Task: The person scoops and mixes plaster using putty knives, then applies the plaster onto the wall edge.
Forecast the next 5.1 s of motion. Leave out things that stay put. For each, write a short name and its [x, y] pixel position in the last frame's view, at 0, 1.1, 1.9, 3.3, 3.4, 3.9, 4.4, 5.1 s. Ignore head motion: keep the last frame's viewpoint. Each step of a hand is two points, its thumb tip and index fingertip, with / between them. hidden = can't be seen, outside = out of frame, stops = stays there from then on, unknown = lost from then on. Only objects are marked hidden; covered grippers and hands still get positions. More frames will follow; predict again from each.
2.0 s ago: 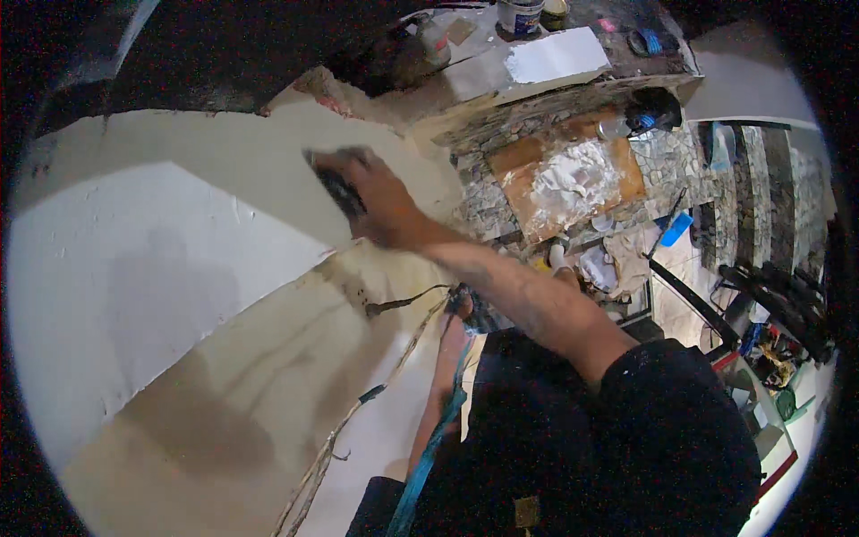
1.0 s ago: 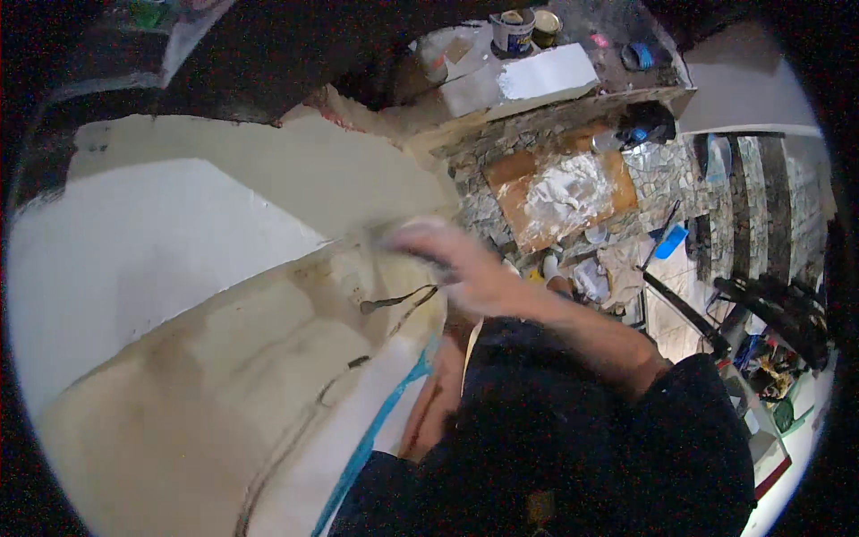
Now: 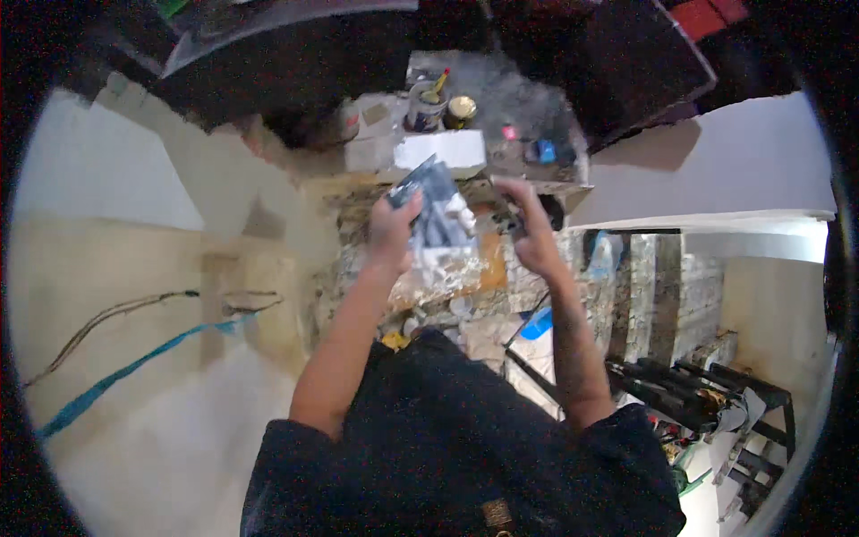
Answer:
wide shiny steel putty knife: [438, 211] [340, 331] [336, 332] [410, 221] [419, 219] [407, 211] [342, 328] hidden
dark steel putty knife: [507, 215] [272, 143] [264, 186] [465, 252] [491, 239] [436, 243] [297, 161] [241, 222]
left hand: [423, 191]/[425, 186] [331, 320]/[334, 311] [323, 317]/[326, 310] [396, 209]/[401, 197] [402, 207]/[407, 196] [379, 207]/[378, 203] [336, 319]/[335, 312] [309, 331]/[316, 326]
right hand: [508, 226]/[497, 182] [274, 167]/[278, 139] [263, 216]/[254, 178] [453, 272]/[461, 231] [471, 259]/[480, 213] [444, 257]/[408, 236] [301, 176]/[303, 152] [235, 249]/[241, 212]

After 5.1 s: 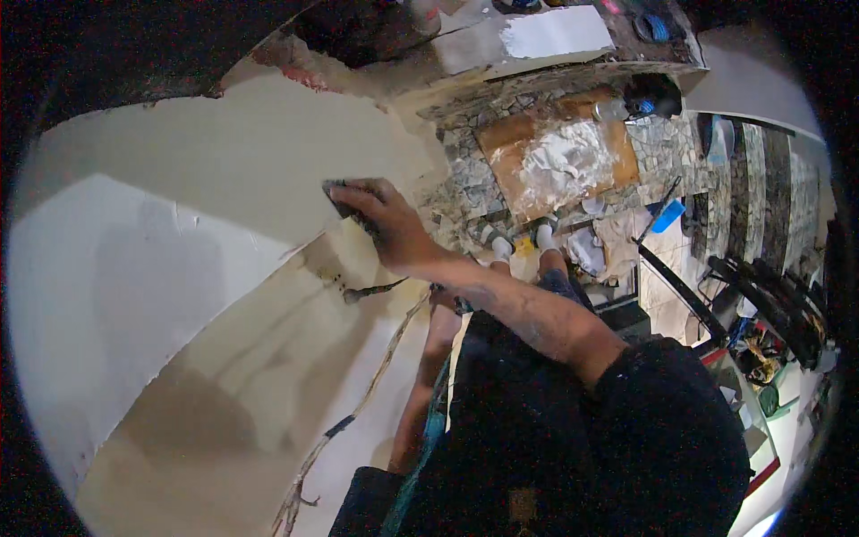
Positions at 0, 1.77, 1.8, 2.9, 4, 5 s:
wide shiny steel putty knife: hidden [576, 147] [567, 152] [527, 251] [620, 192] [751, 249]
dark steel putty knife: [341, 201] [625, 199] [621, 204] [557, 187] [706, 284] [774, 305]
left hand: [452, 282]/[456, 272] [569, 152]/[554, 128] [556, 157]/[542, 133] [523, 244]/[518, 239] [619, 191]/[616, 177] [757, 244]/[745, 197]
right hand: [346, 239]/[337, 189] [634, 208]/[624, 187] [633, 213]/[623, 193] [558, 196]/[560, 183] [689, 307]/[705, 264] [745, 324]/[785, 280]

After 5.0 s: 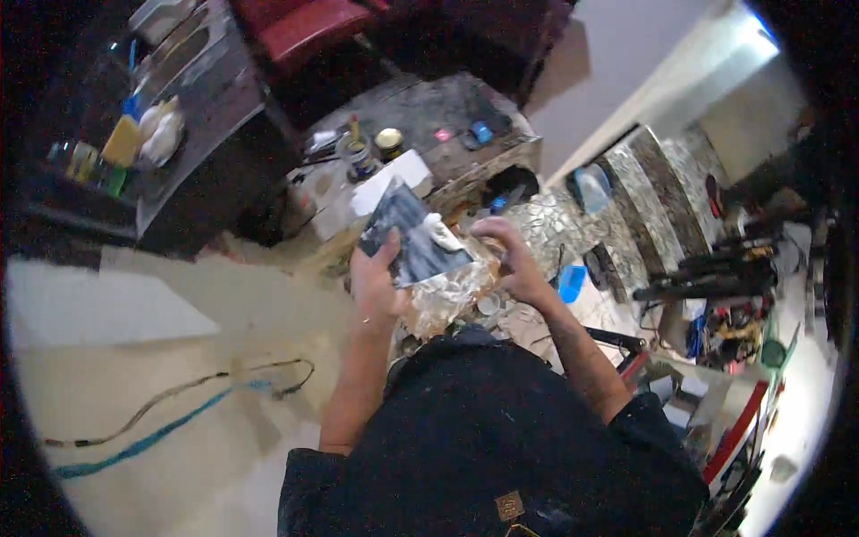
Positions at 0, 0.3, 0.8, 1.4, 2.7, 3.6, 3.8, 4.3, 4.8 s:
wide shiny steel putty knife: [413, 236] [405, 243] [394, 257] [392, 252] [382, 350] [370, 330] [367, 324] [348, 269] [354, 253]
dark steel putty knife: [493, 248] [461, 254] [460, 234] [410, 271] [127, 236] [149, 345] [273, 260] [404, 280] [383, 248]
left hand: [395, 232]/[393, 218] [395, 238]/[385, 228] [381, 254]/[374, 250] [383, 243]/[378, 243] [366, 333]/[367, 329] [361, 328]/[365, 322] [357, 322]/[356, 310] [334, 269]/[328, 256] [344, 248]/[337, 239]
right hand: [477, 277]/[479, 228] [461, 282]/[461, 233] [468, 254]/[441, 227] [448, 259]/[414, 256] [139, 250]/[111, 231] [169, 355]/[128, 320] [305, 306]/[267, 227] [409, 292]/[379, 261] [414, 247]/[375, 235]

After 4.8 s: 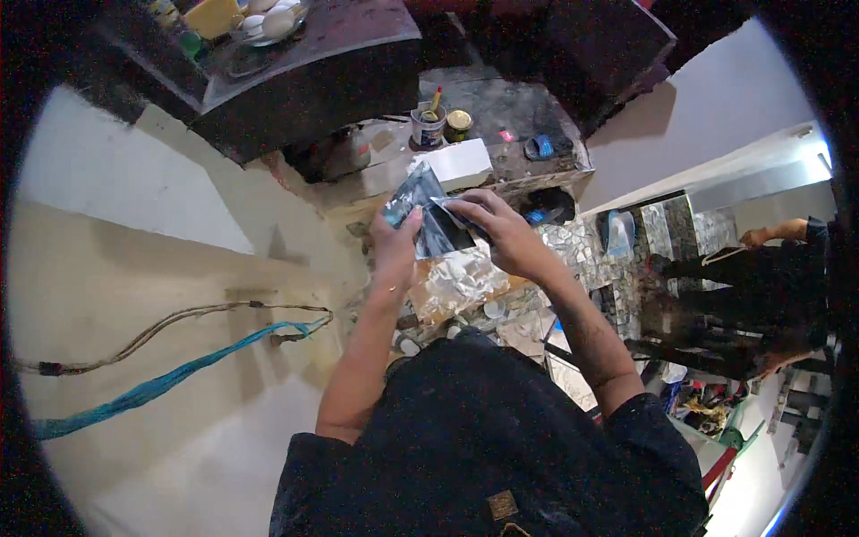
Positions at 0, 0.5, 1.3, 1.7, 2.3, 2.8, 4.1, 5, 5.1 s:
wide shiny steel putty knife: [427, 215] [408, 284] [369, 326] [365, 315] [398, 290] [421, 228] [382, 310] [365, 275] [364, 256]
dark steel putty knife: [463, 220] [308, 154] [181, 152] [191, 129] [322, 213] [476, 250] [203, 110] [434, 209] [425, 250]
left hand: [420, 206]/[413, 195] [396, 268]/[392, 264] [381, 300]/[378, 288] [377, 314]/[374, 290] [388, 277]/[388, 263] [415, 224]/[410, 204] [376, 305]/[368, 290] [355, 270]/[349, 254] [349, 252]/[343, 236]
right hand: [491, 230]/[462, 205] [327, 186]/[299, 125] [200, 179]/[175, 130] [209, 156]/[184, 111] [334, 260]/[302, 186] [460, 275]/[464, 226] [222, 121]/[201, 85] [444, 258]/[436, 185] [431, 280]/[422, 215]

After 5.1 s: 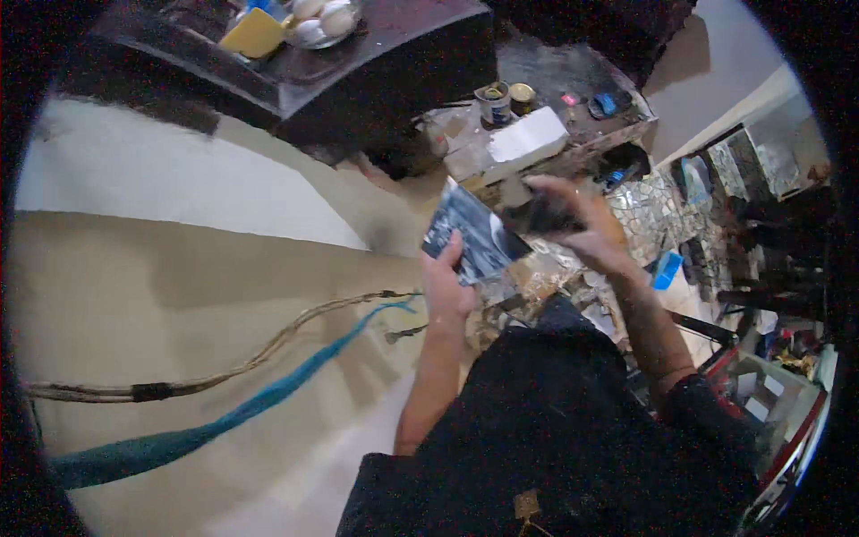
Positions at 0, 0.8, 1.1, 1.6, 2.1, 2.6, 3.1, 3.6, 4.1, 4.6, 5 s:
wide shiny steel putty knife: [472, 235] [465, 227] [472, 252] [475, 277] [470, 301] [479, 261] [471, 322] [483, 305] [490, 269] [498, 226] [520, 199]
dark steel putty knife: [540, 215] [522, 237] [401, 147] [299, 118] [275, 150] [319, 218] [260, 166] [282, 131] [262, 212] [569, 192] [577, 203]
left hand: [458, 233]/[447, 219] [458, 223]/[443, 209] [463, 250]/[455, 239] [467, 266]/[465, 255] [476, 270]/[477, 263] [468, 291]/[468, 287] [475, 292]/[476, 282] [485, 303]/[482, 283] [482, 298]/[477, 285] [487, 225]/[475, 210] [515, 197]/[500, 178]
right hand: [550, 244]/[530, 181] [549, 240]/[514, 243] [443, 163]/[380, 129] [331, 128]/[288, 103] [308, 171]/[269, 130] [339, 240]/[281, 198] [290, 178]/[253, 134] [309, 156]/[275, 117] [299, 222]/[252, 176] [592, 225]/[583, 158] [581, 223]/[562, 190]

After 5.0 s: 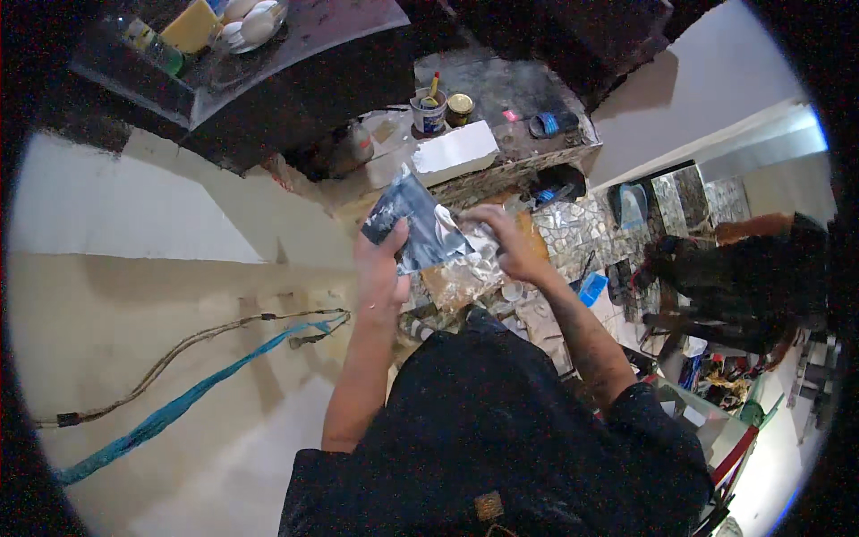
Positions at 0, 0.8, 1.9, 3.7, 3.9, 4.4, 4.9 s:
wide shiny steel putty knife: [415, 224] [385, 267] hidden [406, 242] [428, 230] [446, 312] [455, 384]
dark steel putty knife: [481, 230] [389, 205] [196, 154] [493, 217] [477, 251] [499, 317] [484, 285]
left hand: [408, 223]/[396, 200] [377, 260]/[369, 250] [393, 303]/[389, 292] [395, 243]/[388, 229] [421, 231]/[413, 217] [444, 307]/[442, 302] [450, 382]/[451, 383]
right hand: [483, 250]/[465, 215] [407, 230]/[372, 188] [221, 175]/[197, 137] [495, 250]/[487, 183] [478, 273]/[468, 230] [500, 320]/[502, 308] [475, 298]/[468, 290]

